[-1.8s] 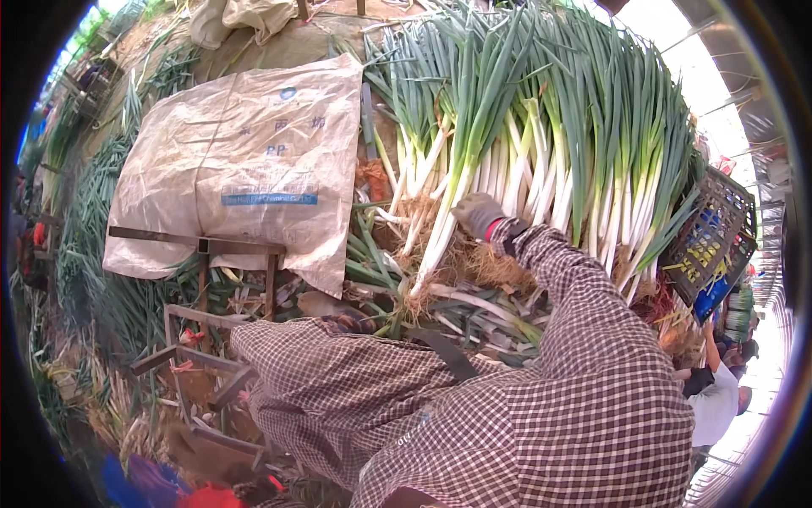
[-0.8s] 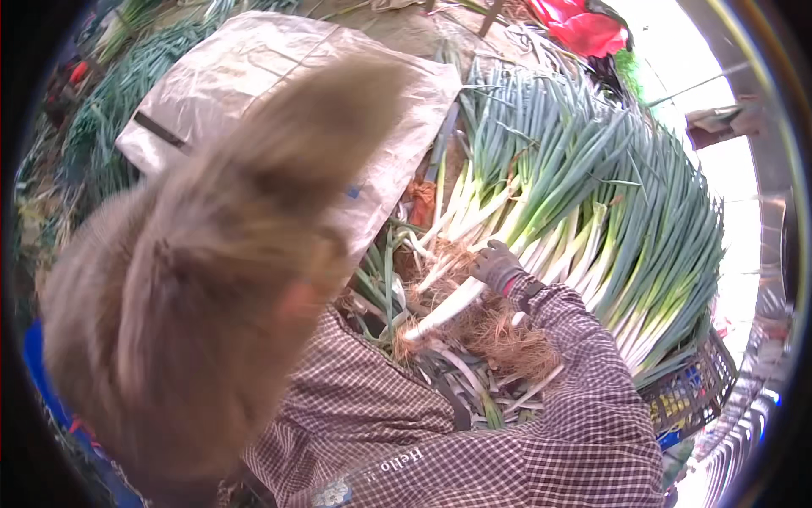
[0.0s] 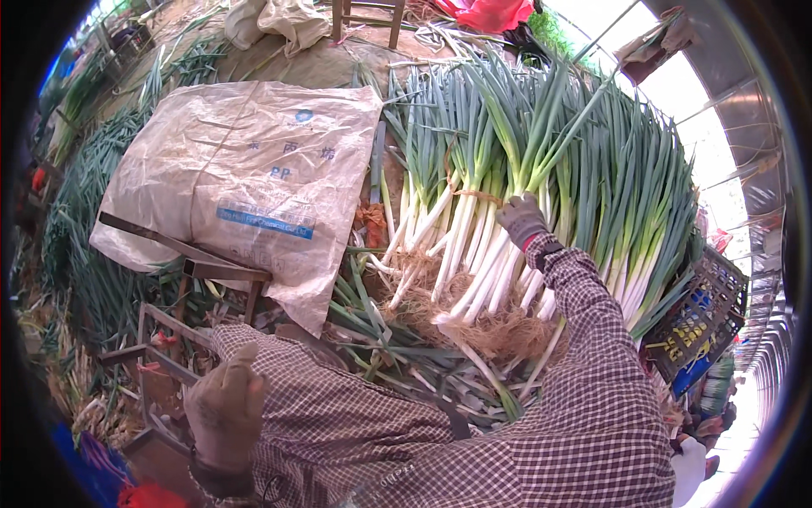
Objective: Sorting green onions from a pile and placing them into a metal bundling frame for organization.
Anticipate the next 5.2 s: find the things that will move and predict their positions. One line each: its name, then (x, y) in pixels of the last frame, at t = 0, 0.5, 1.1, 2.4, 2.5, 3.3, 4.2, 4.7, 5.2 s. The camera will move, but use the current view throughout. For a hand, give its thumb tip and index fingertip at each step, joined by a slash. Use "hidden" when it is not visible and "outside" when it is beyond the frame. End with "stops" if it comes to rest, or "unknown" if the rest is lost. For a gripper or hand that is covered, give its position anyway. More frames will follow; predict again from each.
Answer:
first bunch of green onions: hidden hidden hidden (499, 219) (497, 221) (486, 226) (502, 192) (507, 184) (493, 182)
single green onion with forked leaves: (527, 188) (490, 206) (458, 191) (481, 205) (479, 204) (395, 184) (360, 209) stops
left hand: (253, 385)/(248, 374) (395, 355)/(376, 315) (445, 301)/(444, 291) (452, 304)/(447, 301) (449, 303)/(444, 303) (404, 286)/(389, 278) (446, 287)/(447, 277) (453, 284)/(457, 270) (440, 270)/(446, 259)
right hand: (512, 225)/(507, 222) (468, 246)/(460, 243) (492, 261)/(525, 249) (457, 273)/(461, 268) (457, 274)/(460, 270) (424, 312)/(422, 311) (464, 242)/(499, 245) (455, 244)/(487, 245) (450, 252)/(476, 247)

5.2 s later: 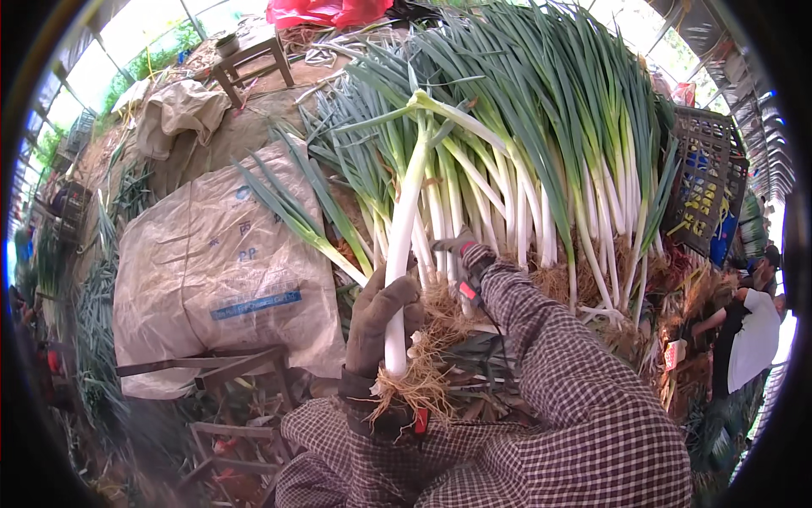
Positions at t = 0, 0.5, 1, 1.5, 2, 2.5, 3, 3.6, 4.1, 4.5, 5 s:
first bunch of green onions: (414, 171) (395, 181) (432, 207) (428, 196) (424, 198) (428, 203) (448, 215) (441, 209) (435, 228) (438, 225) (371, 262)
torn green onion leaf: (421, 99) (410, 102) (408, 132) (418, 120) (414, 120) (408, 124) (420, 128) (414, 131) (410, 143) (406, 147) (408, 120)
left hand: (403, 285)/(411, 268) (373, 288)/(387, 282) (460, 297)/(464, 293) (443, 287)/(462, 279) (450, 286)/(462, 278) (444, 291)/(459, 290) (497, 302)/(504, 292) (466, 296)/(473, 293) (457, 304)/(473, 305) (470, 313)/(485, 308) (450, 403)/(413, 345)
right hand: (431, 246)/(455, 228) (462, 245)/(461, 252) (459, 273)/(456, 263) (425, 304)/(420, 298) (487, 251)/(485, 250) (506, 272)/(500, 264) (525, 283)/(516, 287) (526, 277)/(522, 271) (492, 327)/(486, 333) (505, 300)/(488, 307) (408, 232)/(351, 245)

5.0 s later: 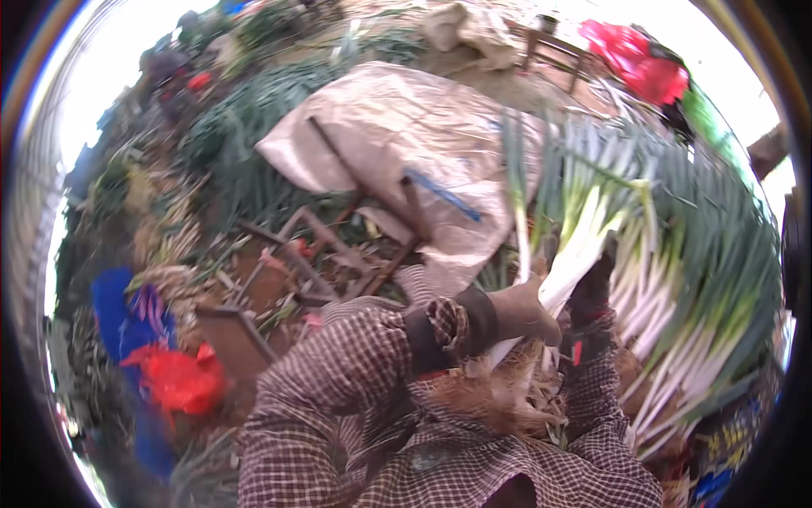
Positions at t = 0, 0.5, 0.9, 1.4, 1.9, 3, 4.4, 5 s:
first bunch of green onions: (586, 231) (356, 196) (320, 237) (330, 240) (326, 234) stops
second bunch of green onions: hidden hidden hidden hidden (646, 271) (659, 286) (625, 261) (610, 255)
torn green onion leaf: (641, 188) (550, 208) (471, 225) stops
left hand: (559, 345)/(557, 301) (283, 315)/(282, 265) (250, 332)/(248, 303) (281, 302)/(279, 284) (403, 190)/(408, 178) (414, 206)/(409, 203) (431, 208)/(421, 204) (617, 310)/(612, 303)
right hand: (617, 236)/(579, 215) (337, 212)/(322, 204) (295, 251)/(291, 253) (517, 312)/(519, 309) (601, 286)/(617, 286) (666, 290)/(678, 290) (622, 300)/(619, 301) (617, 277)/(602, 274)

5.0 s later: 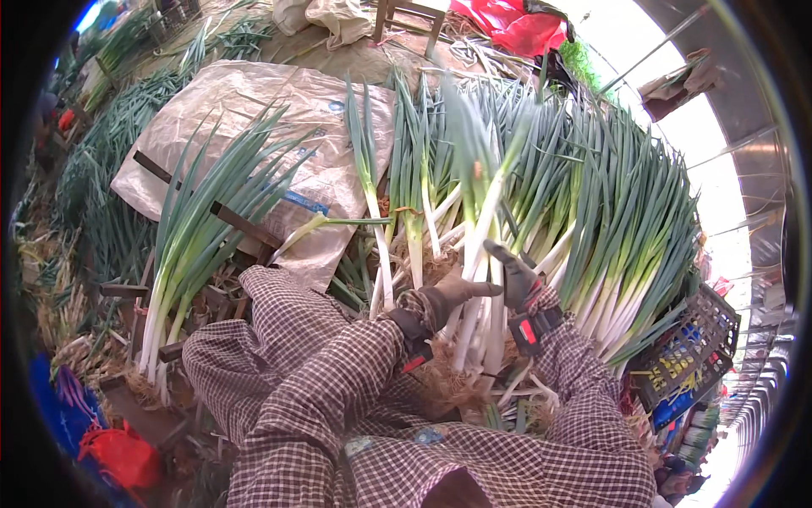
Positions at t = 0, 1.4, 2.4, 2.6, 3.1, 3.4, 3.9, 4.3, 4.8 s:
first bunch of green onions: (184, 267) (184, 267) (184, 267) (184, 267) (184, 267) (184, 267) (184, 267) (184, 267) (216, 292)
second bunch of green onions: (482, 222) (360, 225) (264, 337) (283, 320) (230, 342) (241, 341) (166, 209) (185, 270) (183, 285)
left hand: (499, 284)/(493, 274) (362, 274)/(372, 285) (270, 426)/(273, 406) (278, 450)/(277, 424) (252, 463)/(249, 424) (254, 466)/(227, 423) (154, 358)/(119, 320) (180, 337)/(159, 314) (206, 376)/(192, 365)
right hand: (491, 249)/(476, 246) (472, 268)/(478, 248) (317, 237)/(324, 223) (345, 206)/(352, 206) (362, 205)/(359, 205) (341, 356)/(310, 340) (196, 152)/(170, 188) (221, 214)/(220, 234) (229, 282)/(212, 269)

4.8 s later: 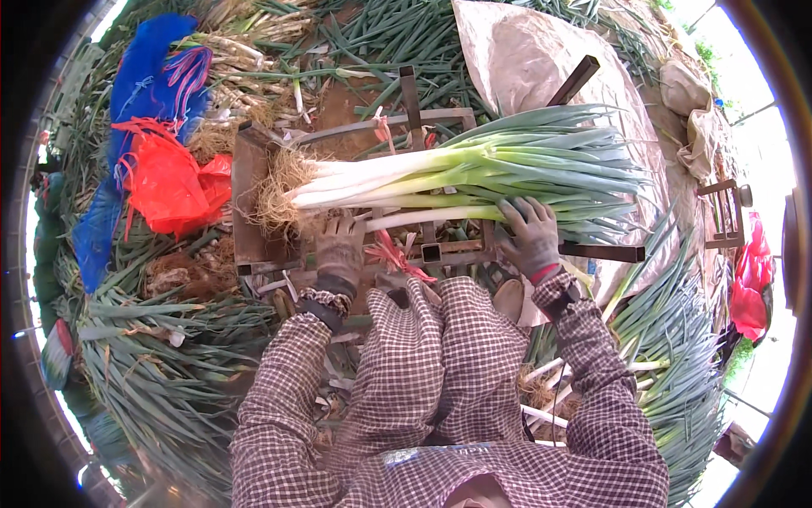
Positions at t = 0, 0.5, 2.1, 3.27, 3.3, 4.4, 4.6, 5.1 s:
first bunch of green onions: (463, 207) (427, 214) (423, 218) (454, 219) (453, 219) (454, 217) (434, 219) (409, 225)
single slender green onion: hidden hidden hidden hidden hidden (538, 98) (431, 128) (431, 128)
left hand: (362, 245)/(360, 221) (373, 255)/(362, 223) (354, 302)/(352, 295) (385, 258)/(388, 236) (383, 256)/(388, 234) (387, 247)/(392, 226) (386, 249)/(387, 226) (364, 251)/(366, 232)
right hand: (503, 233)/(506, 206) (512, 243)/(512, 220) (507, 243)/(484, 212) (471, 229)/(481, 225) (472, 229)/(481, 224) (597, 101)/(587, 85) (495, 194)/(488, 178) (457, 218)/(450, 210)

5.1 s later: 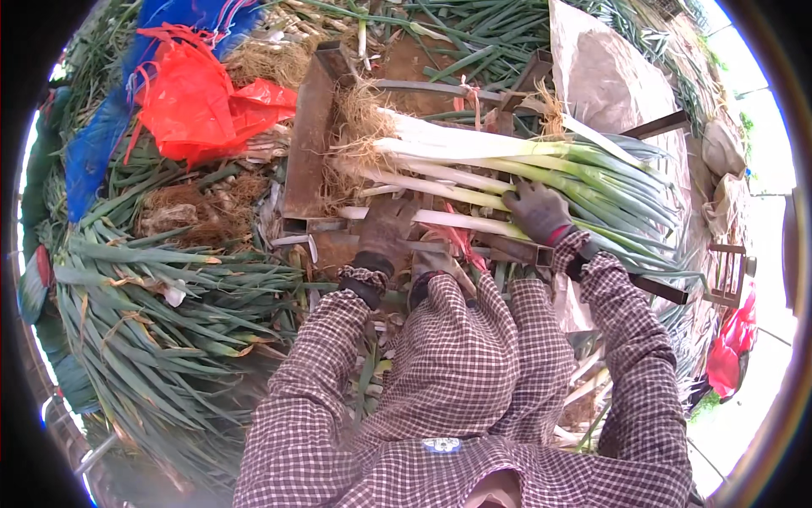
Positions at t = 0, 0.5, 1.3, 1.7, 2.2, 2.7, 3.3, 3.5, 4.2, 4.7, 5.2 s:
first bunch of green onions: (495, 210) (517, 217) (514, 213) (495, 210) (516, 215) (521, 217) (518, 217) (523, 217) (501, 210) (507, 212) (518, 217)
second bunch of green onions: (507, 155) (507, 155) (531, 148) (526, 157) stops
left hand: (415, 221)/(422, 202) (409, 211)/(401, 194) (403, 215)/(402, 196) (410, 210)/(406, 196) (424, 205)/(425, 189) (425, 207)/(424, 188) (419, 194)/(418, 169) (419, 199)/(419, 173) (447, 198)/(434, 181) (416, 189)/(383, 191) (436, 205)/(434, 187)
right hand: (520, 212)/(514, 202) (540, 234)/(538, 211) (562, 163)/(563, 145) (522, 218)/(524, 201) (544, 230)/(546, 195) (560, 242)/(563, 218) (573, 221)/(574, 189) (570, 230)/(567, 202) (570, 230)/(573, 206) (560, 226)/(565, 207) (565, 232)/(570, 213)

